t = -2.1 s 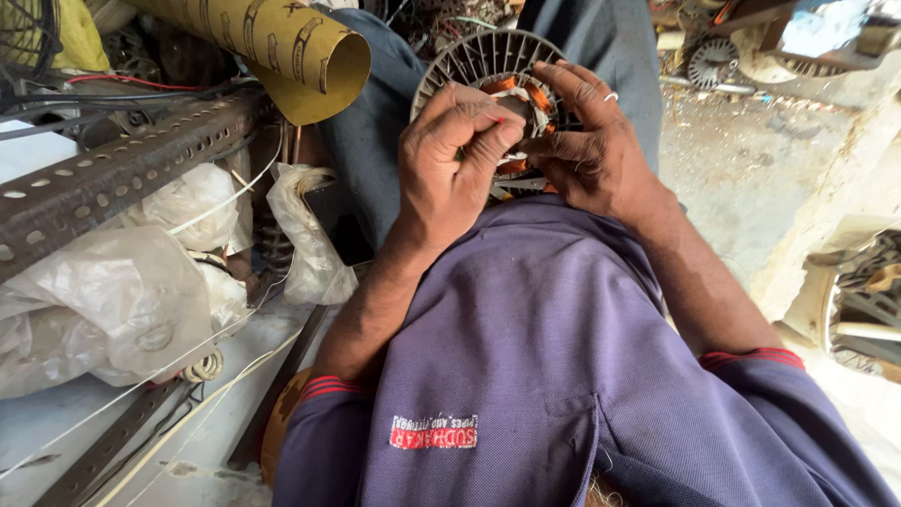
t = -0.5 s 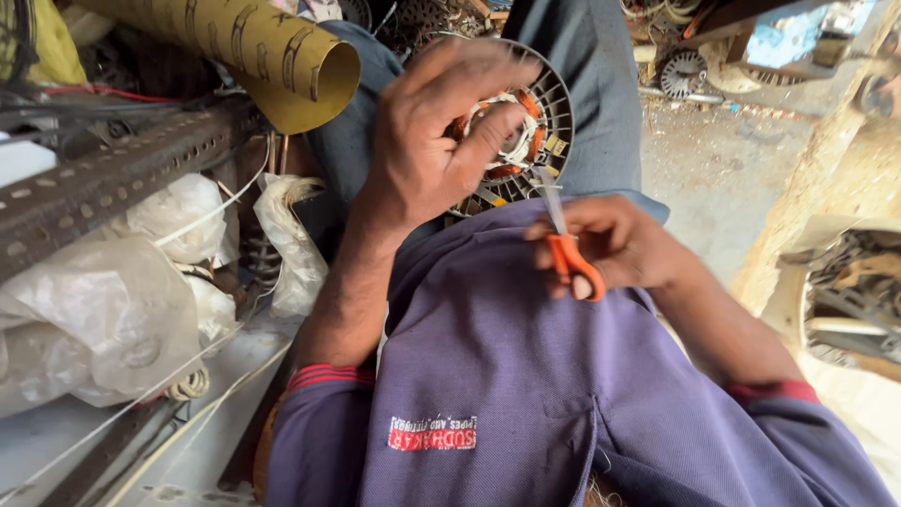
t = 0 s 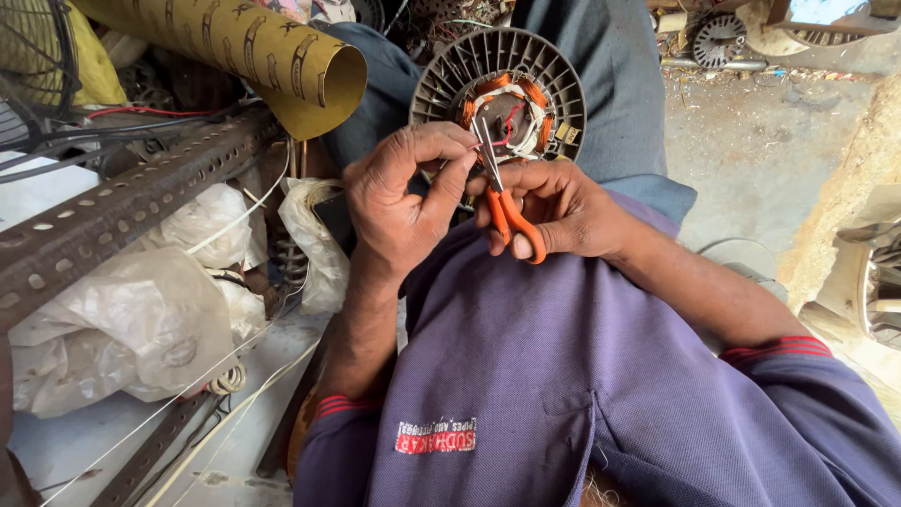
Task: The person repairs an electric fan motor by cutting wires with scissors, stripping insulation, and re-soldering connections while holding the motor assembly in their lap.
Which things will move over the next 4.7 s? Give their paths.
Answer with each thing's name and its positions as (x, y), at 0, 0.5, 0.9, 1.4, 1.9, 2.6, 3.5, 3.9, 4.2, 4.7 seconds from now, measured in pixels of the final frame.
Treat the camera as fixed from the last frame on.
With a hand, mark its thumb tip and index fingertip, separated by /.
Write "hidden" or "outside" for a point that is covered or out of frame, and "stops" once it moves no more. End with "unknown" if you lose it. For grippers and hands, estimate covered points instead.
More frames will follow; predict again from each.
orange-handled scissors: (503, 204) (509, 201) (508, 204) (548, 231) (611, 189) (572, 182) (576, 179) (672, 111) (693, 105) (663, 120)
left hand: (468, 151)/(458, 144) (482, 157)/(480, 147) (479, 156)/(470, 147) (418, 97)/(427, 101) (500, 121)/(494, 72) (551, 137)/(546, 132) (546, 137)/(552, 134) (555, 142)/(555, 132) (467, 177)/(390, 56) (434, 198)/(378, 144)
right hand: (518, 254)/(473, 191) (535, 252)/(486, 215) (516, 252)/(480, 194) (568, 284)/(520, 219) (606, 233)/(589, 166) (582, 218)/(571, 146) (579, 206)/(572, 139) (662, 132)/(665, 99) (656, 129)/(687, 80) (632, 147)/(664, 96)

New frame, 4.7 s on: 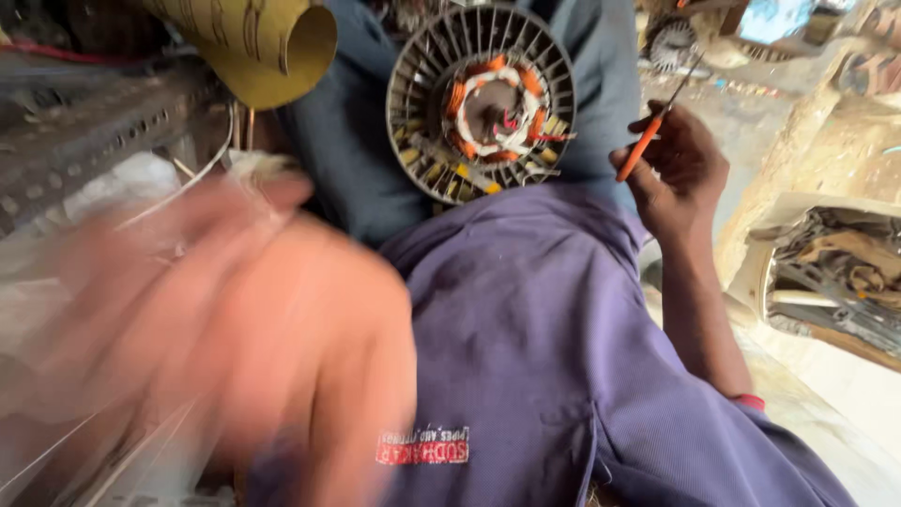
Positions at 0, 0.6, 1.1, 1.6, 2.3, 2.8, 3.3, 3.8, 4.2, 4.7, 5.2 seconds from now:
orange-handled scissors: (652, 130) (575, 175) (572, 168) (570, 163) (568, 140) (725, 70) (663, 130) (567, 183) (569, 178) (566, 171) (640, 129)
left hand: (439, 191)/(378, 120) (555, 125)/(551, 113) (553, 122)/(548, 116) (552, 117)/(545, 111) (554, 125)/(550, 122) (544, 138)/(540, 144) (542, 140)/(531, 120) (541, 141)/(535, 127) (544, 138)/(539, 132) stops
right hand: (619, 153)/(654, 106) (571, 209)/(579, 140) (564, 213)/(568, 145) (569, 192)/(575, 138) (586, 156)/(576, 114) (710, 93)/(714, 55) (627, 178)/(649, 110) (571, 220)/(570, 148) (573, 200)/(571, 141) (561, 203)/(565, 132) (604, 162)/(636, 97)

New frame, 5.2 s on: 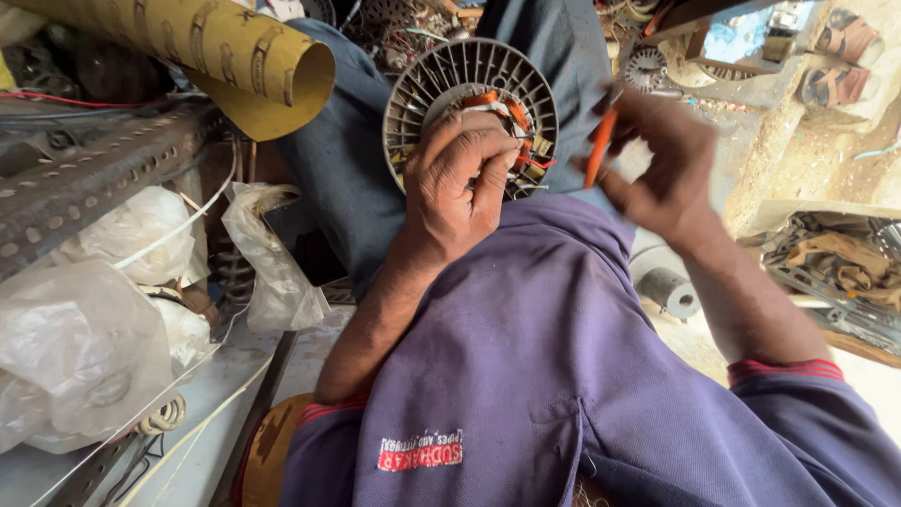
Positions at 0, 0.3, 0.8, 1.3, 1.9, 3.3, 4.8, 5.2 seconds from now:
orange-handled scissors: (605, 130) (633, 57) hidden hidden hidden hidden hidden hidden
fan motor assembly with copper coils: (472, 124) (482, 130) (493, 154) (493, 154) (492, 120) (497, 112) (483, 124) (482, 125)
left hand: (512, 143)/(509, 139) (521, 157)/(513, 149) (482, 168)/(470, 144) (483, 163)/(483, 154) (492, 158)/(496, 149) (507, 135)/(497, 133) (513, 175)/(501, 156) (511, 187)/(504, 158)
right hand: (576, 164)/(597, 100) (611, 92)/(642, 29) unknown

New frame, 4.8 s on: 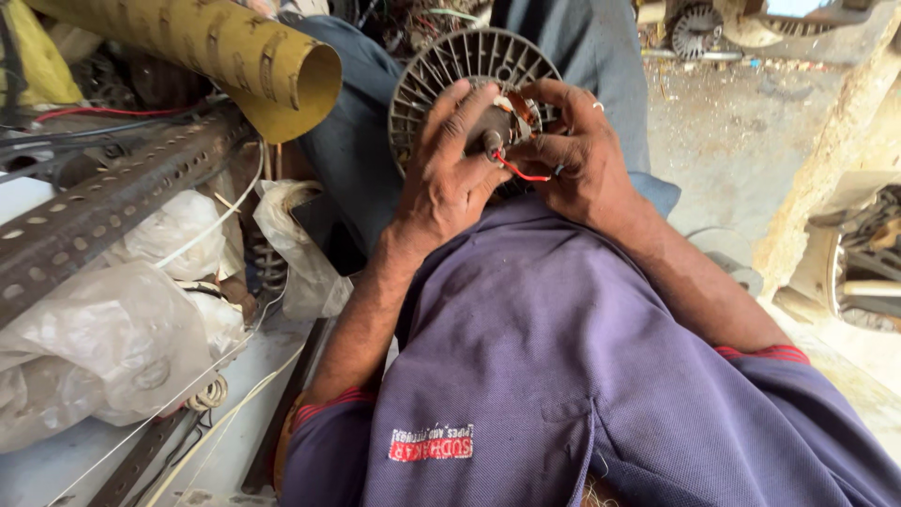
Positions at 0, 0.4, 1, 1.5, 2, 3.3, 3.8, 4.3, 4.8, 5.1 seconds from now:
orange-handled scissors: hidden hidden hidden hidden hidden outside outside (623, 55) (650, 38) (671, 35)
fan motor assembly with copper coils: (481, 118) (482, 118) (492, 125) (494, 129) (494, 123) (495, 160) stops
left hand: (515, 169)/(502, 150) (514, 181)/(506, 151) (499, 134)/(507, 111) (468, 110)/(452, 87) (466, 91)/(460, 79) (280, 150)/(255, 134) (296, 159)/(275, 143) (466, 109)/(460, 83) (620, 24)/outside (622, 48)/(639, 6)
right hand: (523, 164)/(507, 147) (523, 168)/(516, 145) (513, 169)/(516, 141) (512, 104)/(515, 71) (500, 87)/(496, 63) outside outside (616, 93)/(636, 32) (643, 73)/(661, 19) (658, 71)/(682, 16)

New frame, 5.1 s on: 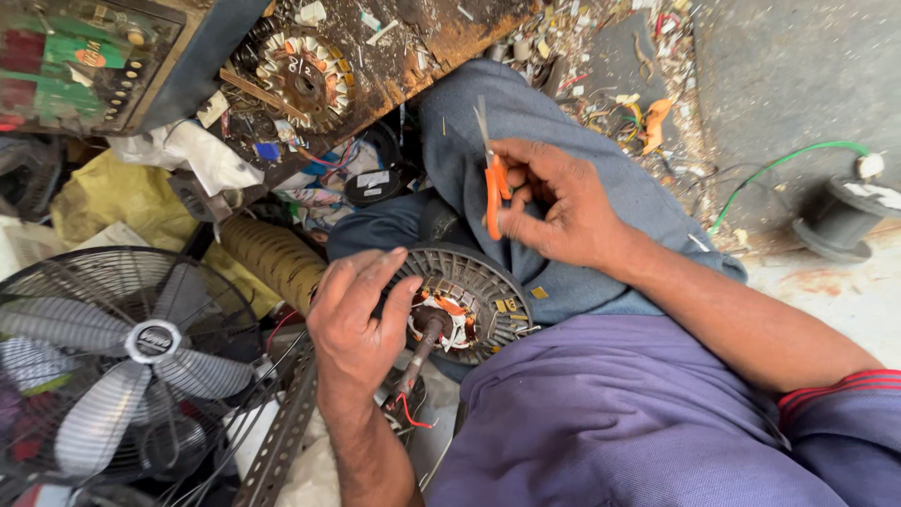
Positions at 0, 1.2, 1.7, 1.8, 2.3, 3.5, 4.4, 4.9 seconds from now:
orange-handled scissors: (494, 172) hidden outside (323, 88) (408, 392) (320, 400) (232, 264) hidden
long white binding string: hidden outside outside outside outside outside outside (281, 429)
short white string piece: hidden hidden hidden hidden hidden hidden (301, 364) (332, 224)
left hand: (412, 275)/(396, 250) outside outside/(175, 503) (183, 503)/(192, 463) (166, 486)/(183, 444) (247, 400)/(246, 392) (270, 365)/(258, 362) (336, 256)/(330, 253)
right hand: (499, 212)/(496, 147) (398, 33)/(370, 11) (351, 53)/(327, 5) (362, 122)/(334, 83) (431, 427)/(407, 379) (370, 430)/(310, 393) (260, 282)/(209, 252) unknown

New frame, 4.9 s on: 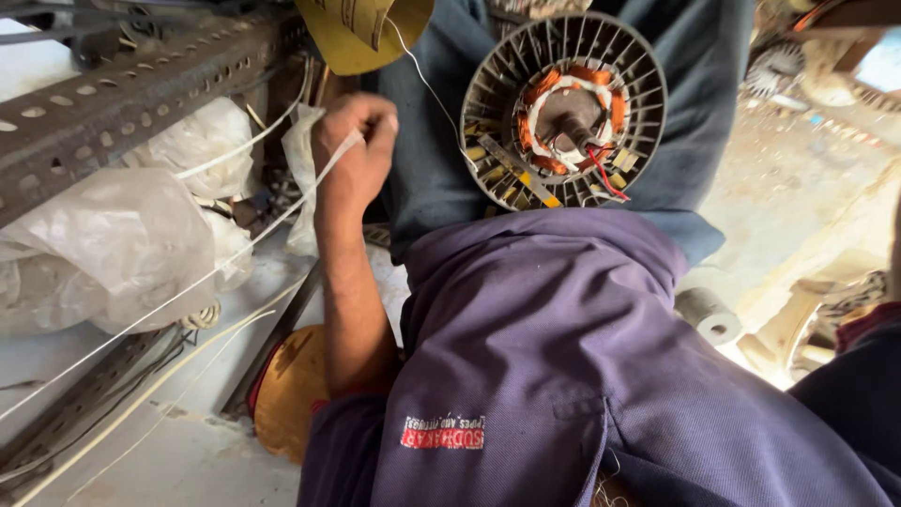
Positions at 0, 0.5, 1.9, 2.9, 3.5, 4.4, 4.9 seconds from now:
long white binding string: (211, 275) (202, 295) stops
short white string piece: (427, 87) (427, 74) (538, 197) hidden hidden hidden hidden
small yellow sandpaper piece: (625, 161) (625, 161) (600, 162) (537, 206) (520, 172) hidden hidden
left hand: (395, 121)/(391, 113) (419, 104)/(416, 104) (437, 182)/(427, 135) (533, 209)/(539, 196) (526, 177)/(527, 161) (533, 154)/(538, 142) (540, 154)/(545, 147)

